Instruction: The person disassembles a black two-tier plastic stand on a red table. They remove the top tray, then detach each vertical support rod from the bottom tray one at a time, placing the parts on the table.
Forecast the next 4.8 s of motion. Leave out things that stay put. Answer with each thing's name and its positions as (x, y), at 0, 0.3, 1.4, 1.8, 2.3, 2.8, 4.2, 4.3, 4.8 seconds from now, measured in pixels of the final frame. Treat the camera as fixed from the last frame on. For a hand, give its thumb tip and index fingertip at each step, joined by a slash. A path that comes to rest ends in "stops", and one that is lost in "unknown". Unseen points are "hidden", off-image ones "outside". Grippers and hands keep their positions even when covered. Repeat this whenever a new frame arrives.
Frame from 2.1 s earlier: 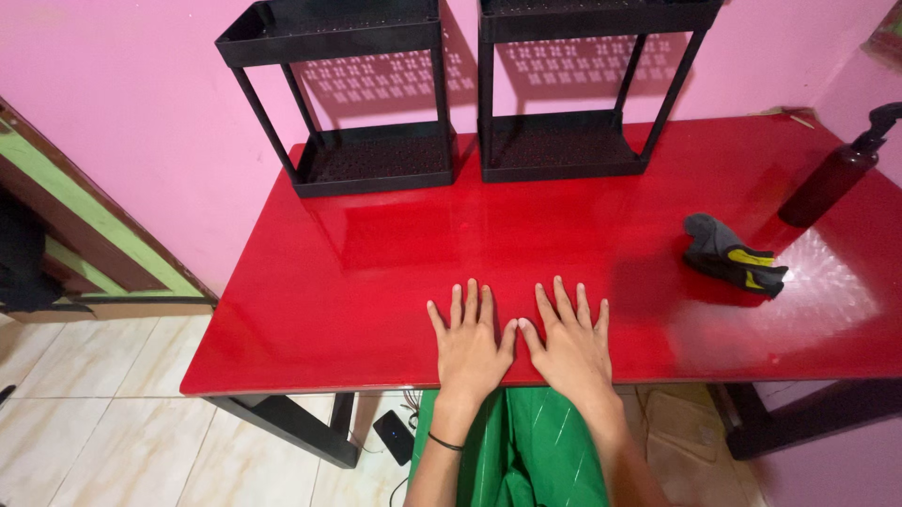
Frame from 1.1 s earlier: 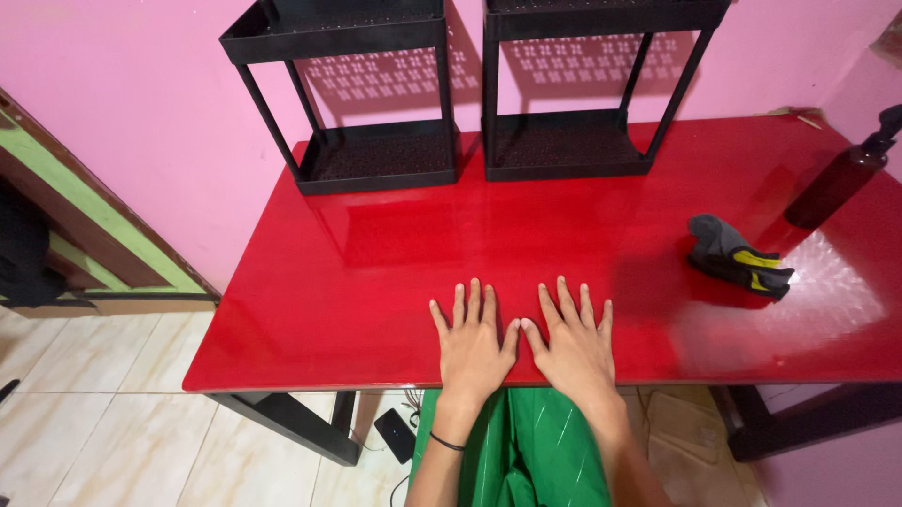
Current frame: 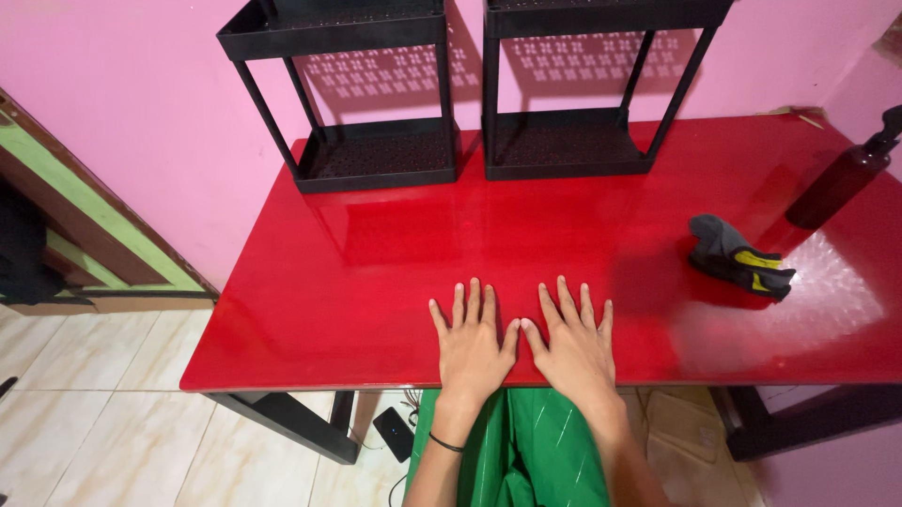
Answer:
black two-tier plastic stand: (586, 73) (586, 73) (586, 73) (586, 73) (586, 73) (590, 67) (613, 111) stops
left hand: (516, 321)/(482, 285) (516, 322)/(484, 286) (518, 320)/(492, 285) (542, 293)/(534, 270) (573, 211)/(567, 167) (581, 197)/(559, 166) (639, 113)/(633, 71) (638, 108)/(634, 76) (633, 106)/(632, 80)
right hand: (525, 323)/(547, 285) (526, 323)/(548, 284) (527, 322)/(550, 282) (553, 275)/(558, 262) (614, 212)/(609, 206) (644, 187)/(641, 181) (827, 28)/(770, 47) (802, 28)/(766, 53) (802, 38)/(770, 54)

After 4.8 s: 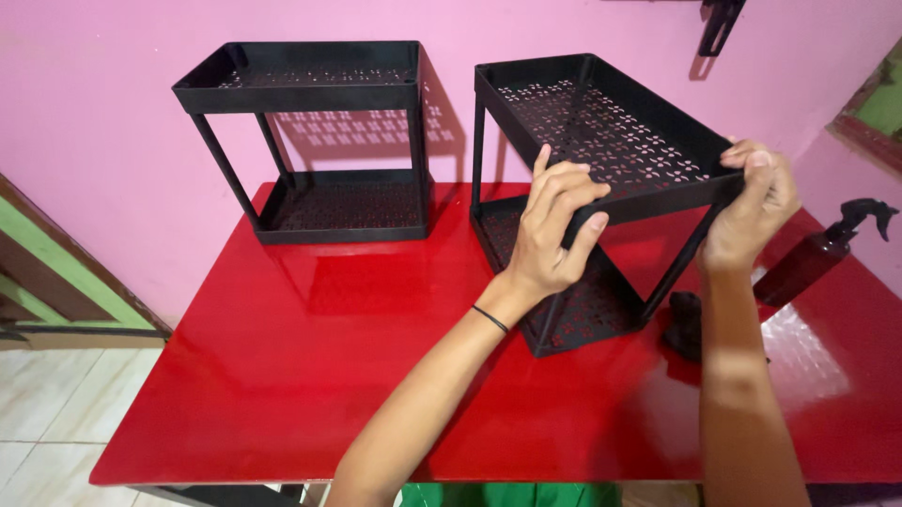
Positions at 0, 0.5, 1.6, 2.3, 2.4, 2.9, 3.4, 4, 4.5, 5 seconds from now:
black two-tier plastic stand: (588, 201) (597, 200) (604, 192) (608, 220) (605, 224) (583, 221) (574, 217) (581, 202) stops
left hand: (604, 216)/(603, 192) (501, 108)/(475, 70) (503, 94)/(500, 78) (513, 169)/(490, 134) (508, 183)/(489, 140) (489, 219)/(460, 174) (478, 194)/(417, 136) (677, 214)/(724, 181) (663, 205)/(724, 182) (660, 202)/(720, 174)
right hand: (762, 154)/(732, 163) (778, 152)/(743, 149) (800, 121)/(772, 130) (807, 224)/(780, 200) (790, 233)/(781, 199) (762, 201)/(722, 210) (729, 233)/(694, 232) (724, 215)/(705, 214) (712, 211)/(706, 205) (711, 209)/(700, 212)

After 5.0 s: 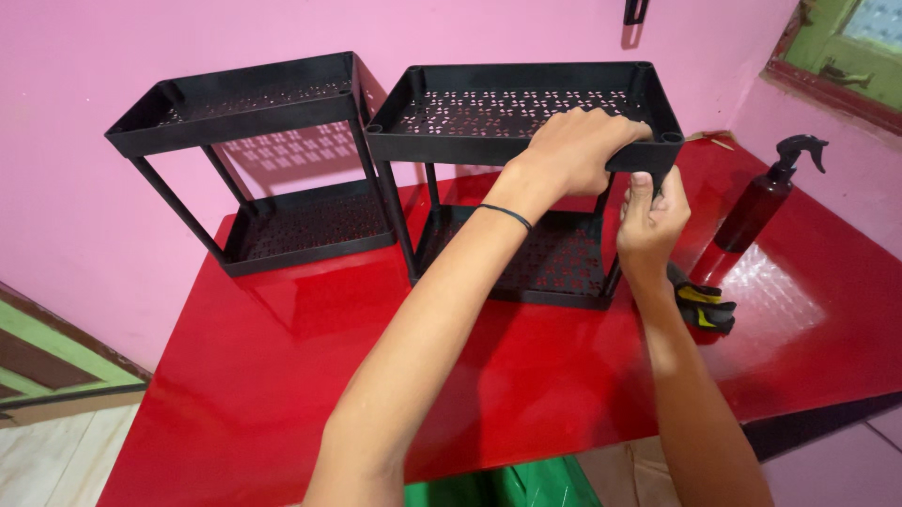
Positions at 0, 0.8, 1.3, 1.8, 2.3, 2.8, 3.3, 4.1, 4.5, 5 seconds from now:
left hand: (596, 171)/(647, 135) (609, 161)/(638, 126) (600, 158)/(632, 129) (600, 157)/(636, 127) (601, 156)/(637, 125) (599, 158)/(634, 124) (600, 155)/(640, 118) stops
right hand: (641, 171)/(633, 175) (645, 172)/(634, 168) (645, 167)/(635, 161) (644, 169)/(635, 158) (656, 171)/(636, 162) (658, 165)/(639, 171) (657, 163)/(639, 162) (666, 169)/(639, 148) (663, 161)/(639, 166) (666, 158)/(641, 169)

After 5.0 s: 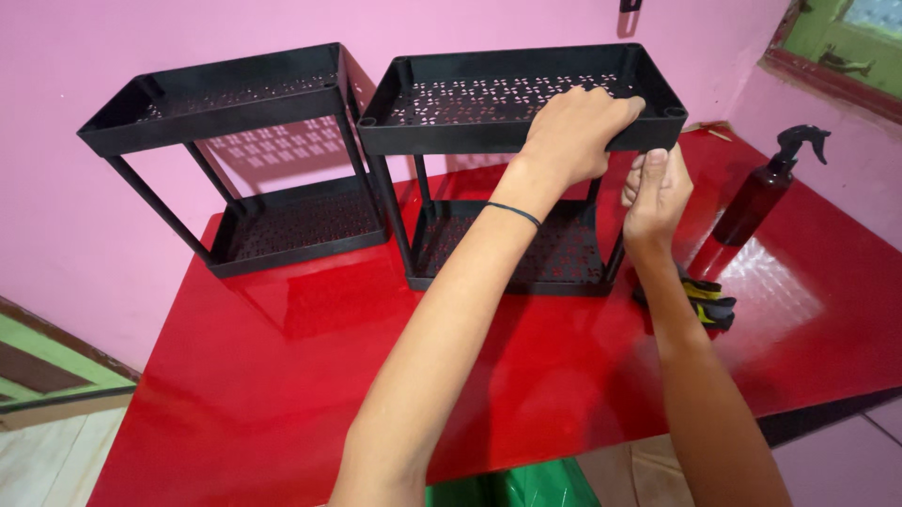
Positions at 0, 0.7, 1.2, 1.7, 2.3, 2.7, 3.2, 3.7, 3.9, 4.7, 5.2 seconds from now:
black two-tier plastic stand: (516, 168) (514, 167) (513, 168) (514, 169) (516, 167) (524, 166) (518, 165) (517, 163) (503, 165) (482, 175) (475, 184)
left hand: (597, 142)/(633, 107) (598, 139)/(631, 107) (597, 136)/(631, 102) (593, 141)/(624, 100) (596, 150)/(632, 84) (468, 117)/(422, 84) (394, 135)/(363, 109) (395, 170)/(415, 178) (396, 178)/(418, 180) (387, 214)/(415, 230) (401, 222)/(429, 230)
right hand: (663, 150)/(638, 161) (664, 148)/(638, 168) (665, 145)/(639, 174) (631, 147)/(635, 168) (639, 153)/(642, 173) (648, 154)/(646, 169) (646, 153)/(646, 167) (647, 140)/(647, 146) (639, 138)/(638, 128) (528, 196)/(519, 191) (423, 176)/(387, 209)

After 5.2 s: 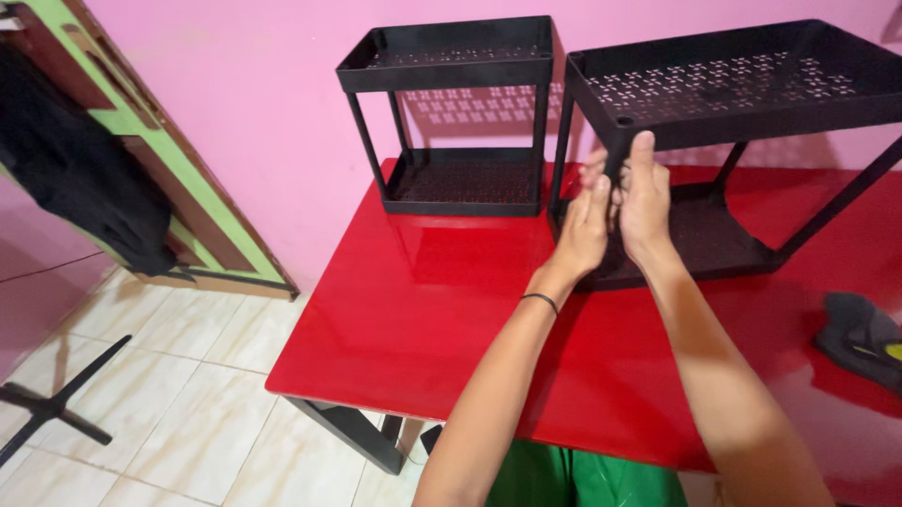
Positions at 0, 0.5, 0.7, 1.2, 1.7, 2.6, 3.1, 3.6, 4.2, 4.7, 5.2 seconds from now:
black two-tier plastic stand: (698, 155) (726, 171) (724, 166) (715, 166) (724, 158) (728, 156) (727, 154) (730, 152) stops
left hand: (600, 179)/(618, 195) (638, 189)/(649, 122) (663, 178)/(708, 124) (735, 175)/(776, 124) (748, 156)/(809, 123) (755, 152)/(788, 128) (755, 156)/(784, 127) (756, 156)/(771, 134) (760, 152)/(776, 135) stops
right hand: (654, 134)/(596, 163) (672, 180)/(643, 175) (684, 180)/(667, 150) (806, 185)/(757, 195) (830, 173)/(802, 174) (828, 168)/(800, 169) (821, 170)/(794, 174) (826, 163)/(811, 165) (832, 168)/(809, 173) (832, 164)/(814, 182) (812, 164)/(804, 178)

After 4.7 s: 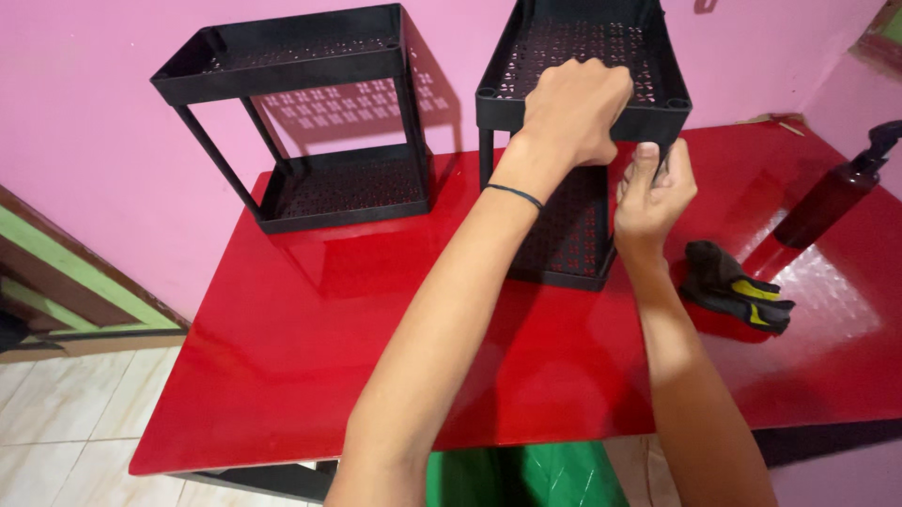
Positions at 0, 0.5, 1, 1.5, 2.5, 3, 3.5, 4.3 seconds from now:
left hand: (592, 137)/(602, 116) (593, 135)/(605, 113) (597, 136)/(621, 104) (601, 135)/(618, 113) (666, 130)/(618, 119) (671, 131)/(624, 114) (679, 122)/(623, 106) (599, 141)/(620, 110)

